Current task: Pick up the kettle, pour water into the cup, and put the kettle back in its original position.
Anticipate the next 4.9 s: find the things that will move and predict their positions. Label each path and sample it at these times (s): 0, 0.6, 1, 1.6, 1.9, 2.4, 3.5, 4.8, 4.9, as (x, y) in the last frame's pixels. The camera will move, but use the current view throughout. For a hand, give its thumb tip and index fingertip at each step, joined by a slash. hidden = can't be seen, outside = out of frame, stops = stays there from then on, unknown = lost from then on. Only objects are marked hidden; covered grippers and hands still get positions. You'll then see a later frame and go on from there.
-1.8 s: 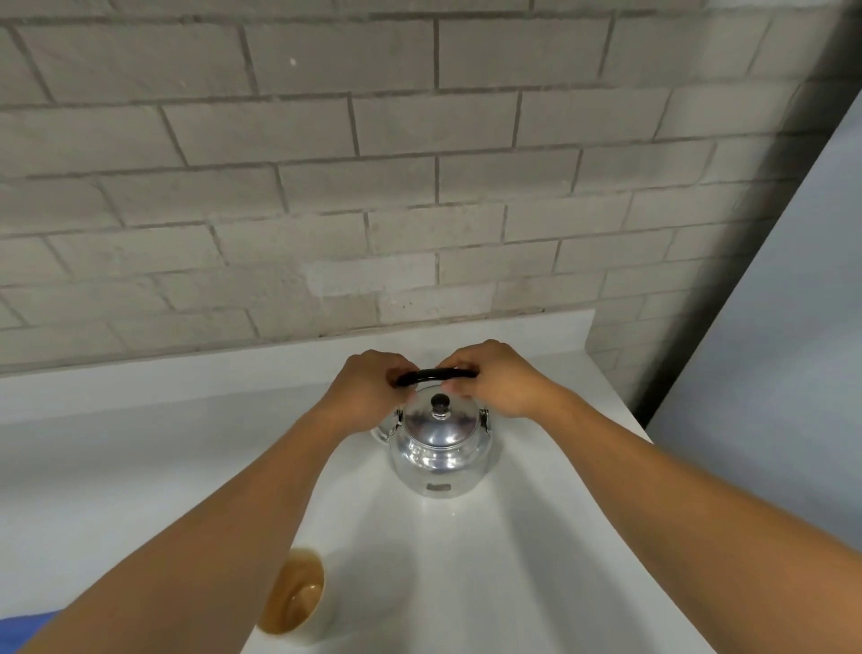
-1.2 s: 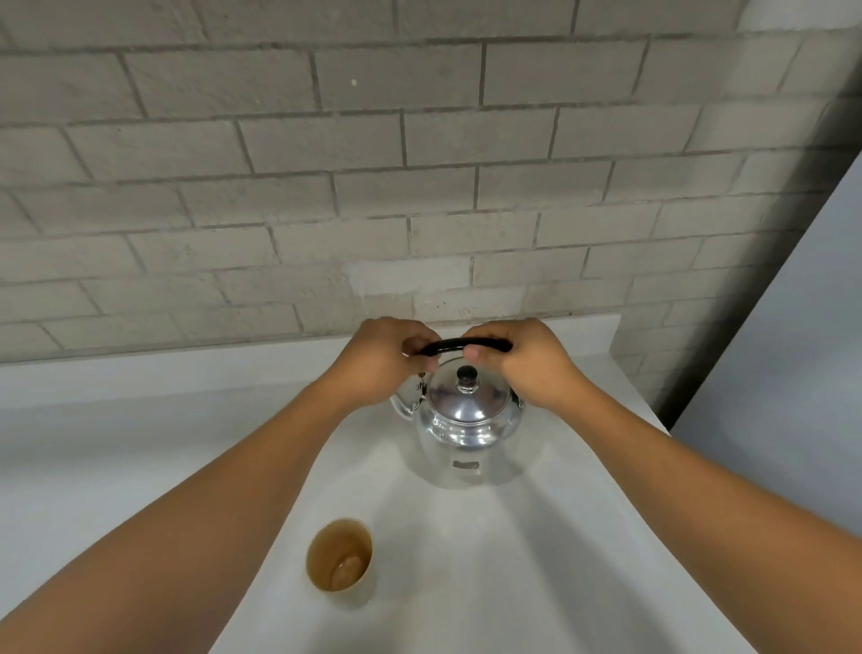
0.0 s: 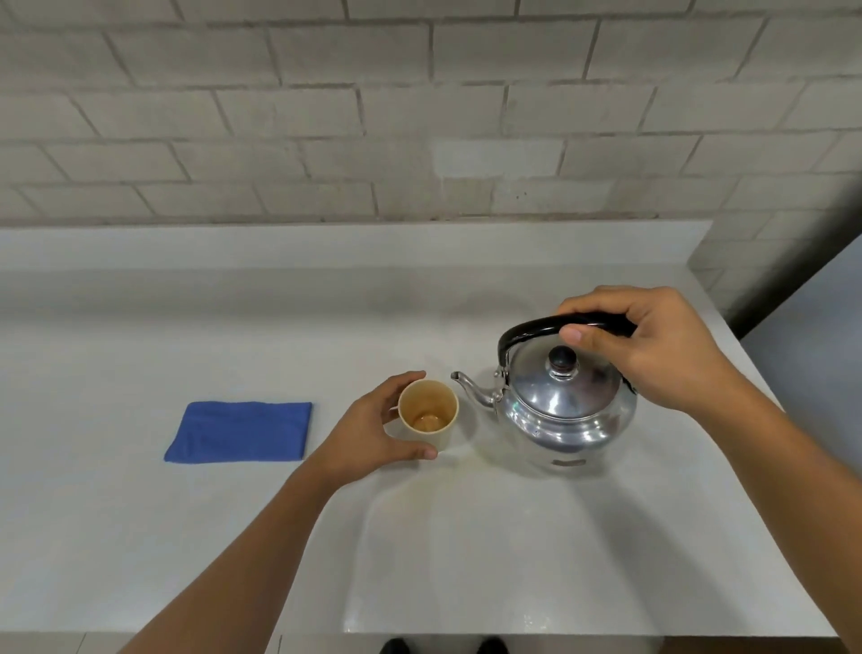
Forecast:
silver kettle with black handle: (564, 402) (572, 412) (573, 398) (586, 386) (584, 382) (584, 378) (576, 391) (542, 331) (538, 333)
left hand: (441, 456)/(427, 375) (442, 446)/(428, 379) (443, 443)/(429, 377) (443, 447)/(428, 380) (444, 447)/(427, 381) (443, 447)/(427, 380) (442, 446)/(426, 381) (519, 284)/(524, 264) (518, 289)/(522, 269)
right hand: (563, 332)/(555, 322) (531, 349)/(518, 340) (514, 346)/(503, 344) (509, 337)/(500, 333) (504, 334)/(495, 331) (495, 336)/(488, 331) (538, 325)/(532, 316) (557, 260)/(561, 252) (554, 265)/(556, 258)

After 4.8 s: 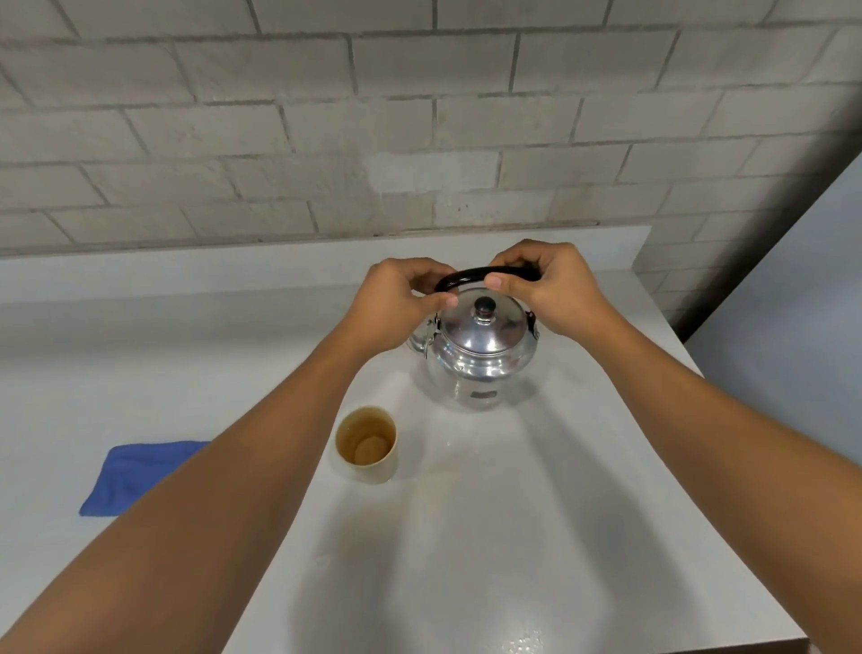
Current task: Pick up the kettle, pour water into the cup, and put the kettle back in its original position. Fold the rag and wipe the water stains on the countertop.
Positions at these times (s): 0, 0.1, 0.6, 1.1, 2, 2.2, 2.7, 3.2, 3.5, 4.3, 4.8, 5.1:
blue rag: (141, 472) (141, 472) (141, 472) (141, 472) (141, 472) (141, 472) (173, 477) (156, 488) (154, 514) (410, 605) (419, 598) (452, 593)
left hand: (453, 302)/(457, 281) (453, 306)/(457, 286) (451, 311)/(452, 295) (453, 316)/(450, 287) (184, 459)/(196, 419) (137, 490)/(158, 440) (120, 480)/(139, 448) (104, 489)/(112, 484) (108, 503)/(112, 493) (361, 601)/(360, 573) (275, 600)/(282, 548) (260, 608)/(266, 538)
right hand: (485, 277)/(489, 269) (485, 282)/(487, 275) (481, 288)/(484, 284) (482, 293)/(481, 278) (258, 413)/(249, 389) (219, 447)/(216, 419) (214, 461)/(239, 421) (207, 474)/(211, 473) (213, 495)/(216, 495) (475, 570)/(464, 565) (413, 573)/(457, 544) (430, 605)/(486, 535)

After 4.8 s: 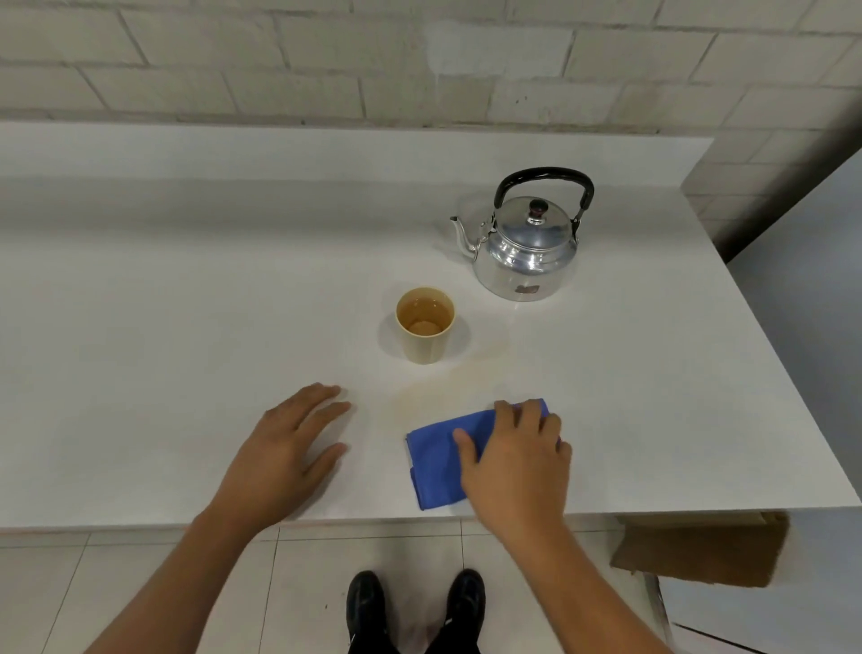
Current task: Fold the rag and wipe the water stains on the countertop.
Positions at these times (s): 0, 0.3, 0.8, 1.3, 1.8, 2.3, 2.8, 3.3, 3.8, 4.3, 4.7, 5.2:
blue rag: (471, 450) (500, 450) (500, 360) (533, 410) (453, 454) (396, 435) (414, 424) (453, 459) (464, 421) (427, 465) stops
left hand: (341, 445)/(341, 408) (327, 450)/(327, 398) (327, 449)/(327, 397) (326, 449)/(327, 395) (325, 449)/(325, 397) (325, 449)/(325, 397) (326, 451)/(324, 396) (328, 451)/(317, 392) (328, 451)/(319, 393) (344, 435)/(339, 399) (421, 397)/(423, 367) (401, 406)/(400, 400)
right hand: (465, 431)/(502, 414) (477, 460)/(529, 409) (481, 361)/(500, 329) (527, 422)/(520, 380) (456, 475)/(433, 435) (392, 452)/(373, 414) (411, 432)/(398, 393) (456, 478)/(432, 440) (451, 429)/(451, 388) (463, 432)/(458, 424) (454, 507)/(479, 525) (461, 481)/(466, 474)

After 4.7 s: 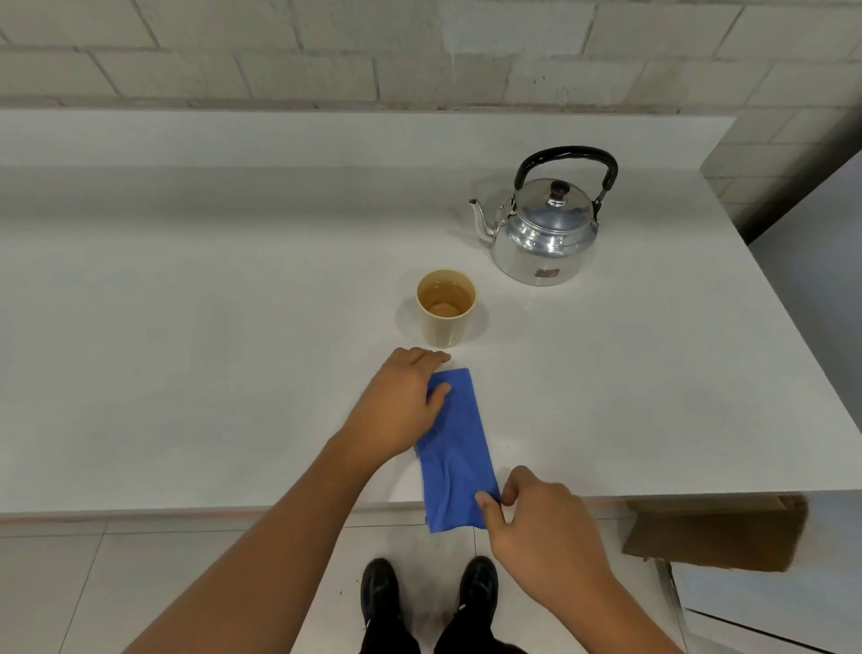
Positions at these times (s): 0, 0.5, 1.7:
blue rag: (457, 450) (455, 444) (276, 364)
left hand: (443, 382)/(443, 352) (423, 392)/(421, 386) (230, 364)/(200, 355)
right hand: (480, 491)/(505, 509) (487, 465)/(493, 458) (336, 340)/(337, 328)

